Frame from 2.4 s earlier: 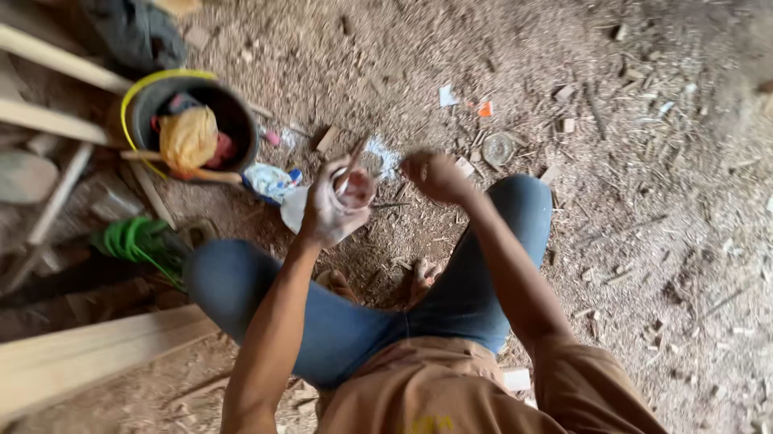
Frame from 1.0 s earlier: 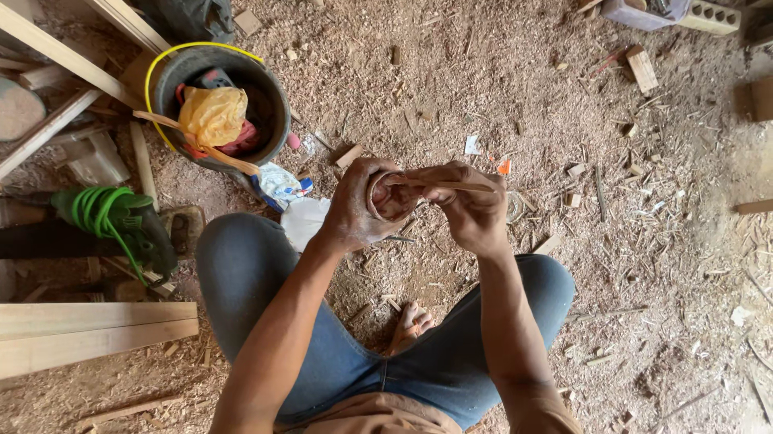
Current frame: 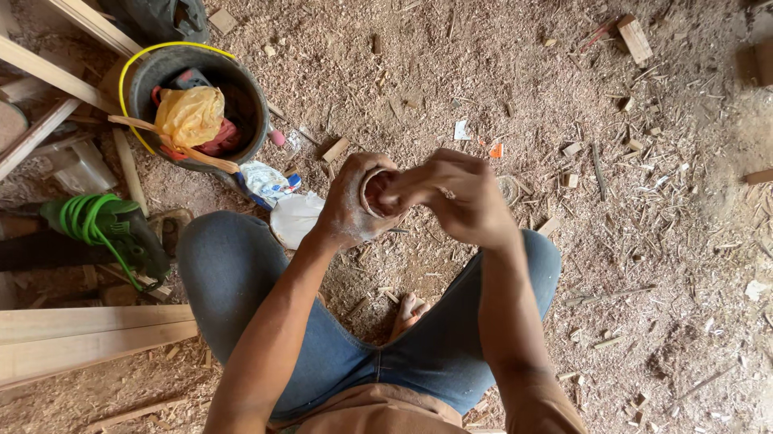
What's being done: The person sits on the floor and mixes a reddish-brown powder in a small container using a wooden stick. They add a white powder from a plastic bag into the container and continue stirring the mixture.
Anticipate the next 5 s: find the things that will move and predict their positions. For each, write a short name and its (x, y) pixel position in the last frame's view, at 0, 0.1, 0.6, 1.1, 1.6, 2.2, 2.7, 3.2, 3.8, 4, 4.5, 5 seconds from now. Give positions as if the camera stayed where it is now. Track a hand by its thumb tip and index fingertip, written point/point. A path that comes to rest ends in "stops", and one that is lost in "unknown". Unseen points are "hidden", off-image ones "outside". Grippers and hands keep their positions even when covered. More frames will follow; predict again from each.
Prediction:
small round container of reddish-brown paste: (382, 193) (378, 189) (378, 180) (377, 176) (371, 171) (376, 181) (380, 186) (379, 180) (380, 183) (379, 185) (381, 190) (387, 199)
flat wooden stirring stick: (417, 188) (411, 179) (396, 176) (422, 162) (425, 158) (415, 174) (419, 170) (429, 167) (414, 173) (424, 169) (407, 180) (424, 179)
left hand: (410, 209)/(388, 165) (405, 202)/(385, 159) (401, 197)/(374, 151) (398, 192)/(373, 153) (393, 191)/(363, 144) (398, 198)/(379, 156) (397, 205)/(383, 163) (396, 205)/(384, 158) (398, 209)/(389, 161) (393, 214)/(391, 169) (390, 226)/(395, 178) (389, 237)/(399, 184)
right hand: (430, 179)/(411, 200) (426, 172)/(401, 189) (407, 168)/(393, 177) (422, 160)/(416, 159) (429, 159)/(416, 163) (432, 167)/(409, 169) (428, 167)/(407, 170) (430, 162)/(410, 172) (419, 164)/(403, 177) (422, 170)/(406, 185) (412, 178)/(397, 193) (416, 184)/(401, 197)

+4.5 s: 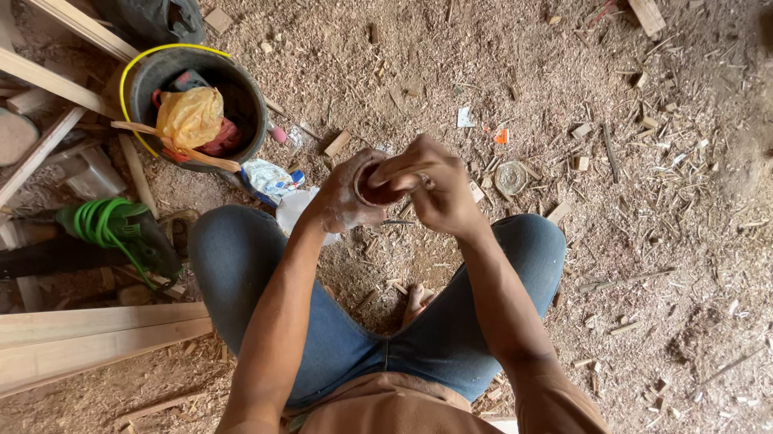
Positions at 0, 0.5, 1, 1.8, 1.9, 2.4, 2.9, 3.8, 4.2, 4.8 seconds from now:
small round container of reddish-brown paste: (378, 184) (384, 193) (381, 197) (391, 211) (389, 215) (383, 202) (383, 186) (389, 177) (389, 177) (386, 170)
flat wooden stirring stick: (402, 172) (419, 171) (423, 171) (419, 171) (400, 191) (393, 189) (395, 180) (434, 158) (418, 164) (446, 147)
left hand: (389, 220)/(392, 172) (388, 231)/(396, 177) (377, 238)/(400, 195) (383, 247)/(410, 196) (382, 241)/(411, 192) (392, 230)/(400, 177) (402, 210)/(400, 163) (405, 199)/(391, 155) (396, 191)/(386, 151) (399, 191)/(380, 146)
right hand: (407, 171)/(393, 187) (410, 176)/(396, 190) (407, 183)/(401, 199) (409, 185)/(402, 201) (404, 190)/(396, 203) (409, 178)/(398, 192) (420, 174)/(400, 178) (422, 160)/(408, 166) (425, 156)/(418, 157) (437, 152)/(427, 148)

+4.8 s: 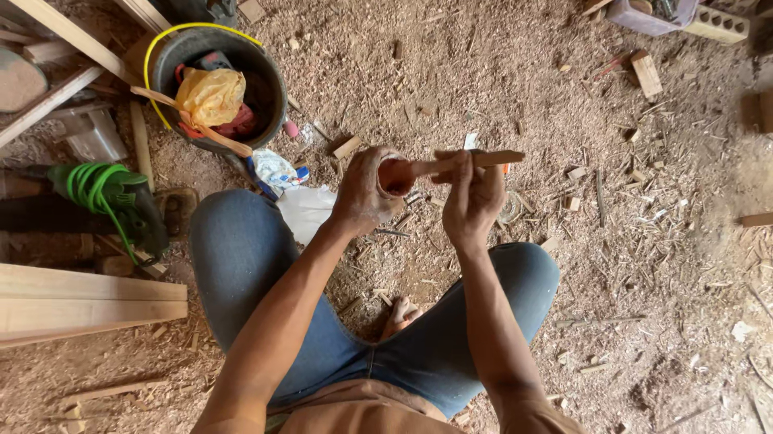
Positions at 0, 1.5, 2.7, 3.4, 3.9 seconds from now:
flat wooden stirring stick: (461, 163) (451, 164) (449, 168) (434, 176) (432, 158)
left hand: (404, 199)/(393, 153) (405, 201)/(393, 152) (404, 219)/(403, 164) (399, 214)/(399, 161) (398, 194)/(394, 155)
right hand: (453, 166)/(443, 161) (447, 164)/(435, 160) (434, 175)/(419, 182) (431, 168)/(417, 171) (431, 149)/(426, 152)

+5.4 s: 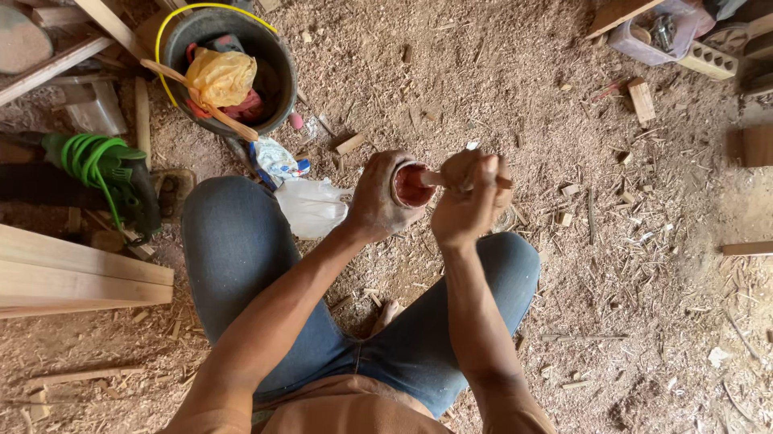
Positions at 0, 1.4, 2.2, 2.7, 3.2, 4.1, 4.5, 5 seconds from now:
small round container of reddish-brown paste: (412, 186) (413, 231) (413, 211) (414, 223) (420, 223) (426, 224) (410, 238) (417, 238)
flat wooden stirring stick: (459, 181) (472, 189) (481, 192) (480, 192) (480, 191) (498, 196) (474, 202) (480, 203)
left hand: (432, 201)/(414, 160) (423, 269)/(449, 223) (445, 240)/(423, 179) (418, 256)/(439, 201) (442, 248)/(429, 190) (449, 248)/(431, 191) (424, 275)/(438, 192) (434, 274)/(435, 219)
right hand: (492, 165)/(477, 190) (482, 158)/(486, 202) (510, 168)/(487, 200) (508, 159)/(494, 205) (499, 163)/(493, 203) (528, 175)/(508, 213) (491, 172)/(494, 215) (510, 192)/(499, 220)

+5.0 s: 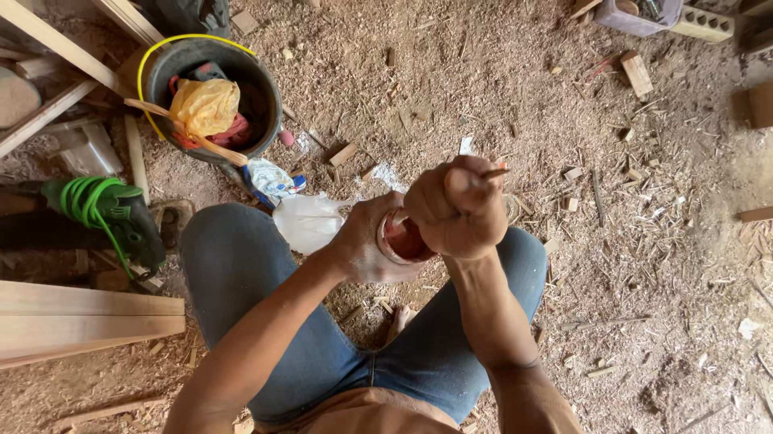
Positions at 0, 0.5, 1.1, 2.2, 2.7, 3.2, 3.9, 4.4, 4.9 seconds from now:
small round container of reddish-brown paste: (403, 237) (408, 244) (388, 200) (399, 190) (397, 184) (403, 184) (397, 175) (404, 187) (410, 200)
flat wooden stirring stick: (452, 195) (477, 219) (451, 230) (462, 247) (474, 244) (480, 216) (480, 204) (497, 214) (451, 213)
left hand: (425, 271)/(418, 217) (412, 280)/(431, 230) (411, 241)/(406, 182) (419, 224)/(416, 176) (411, 217)/(409, 166) (428, 215)/(415, 171) (425, 196)/(400, 153) (432, 217)/(418, 170) (436, 238)/(430, 183)
right hand: (477, 181)/(475, 210) (516, 221)/(517, 231) (459, 258)/(475, 262) (492, 278)/(494, 288) (518, 281)/(511, 291) (593, 257)/(560, 276) (564, 205)/(532, 234) (595, 226)/(552, 251) (502, 278)/(476, 280)

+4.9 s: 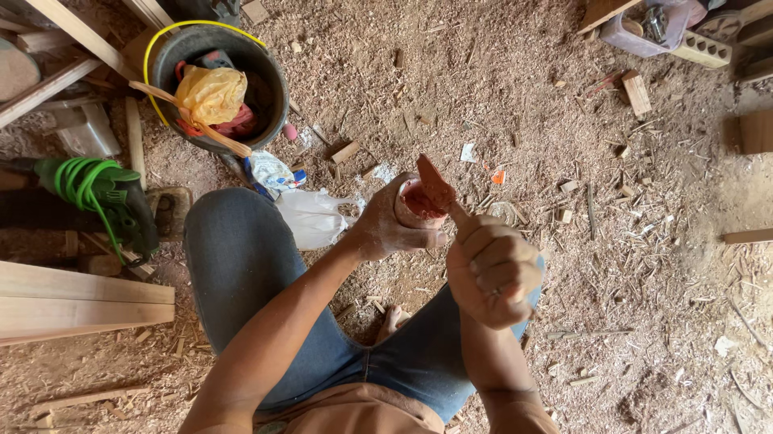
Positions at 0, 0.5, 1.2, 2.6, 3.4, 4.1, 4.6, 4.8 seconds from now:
small round container of reddish-brown paste: (418, 204) (405, 194) (395, 172) (415, 200) (416, 209) (407, 219) (370, 219) (376, 202)
flat wooden stirring stick: (463, 221) (440, 226) (471, 250) (492, 200) (487, 217) (456, 202) (370, 189) (373, 179)
left hand: (442, 243)/(438, 188) (431, 228)/(426, 182) (422, 206)/(405, 160) (431, 223)/(420, 174) (433, 234)/(422, 183) (424, 247)/(412, 200) (392, 227)/(361, 208) (396, 209)/(366, 190)
right hand: (510, 289)/(482, 289) (472, 311)/(456, 299) (543, 322)/(511, 324) (580, 195)/(543, 213) (535, 207)/(505, 229) (459, 188)/(472, 212) (396, 164)/(414, 134) (404, 163)/(418, 143)

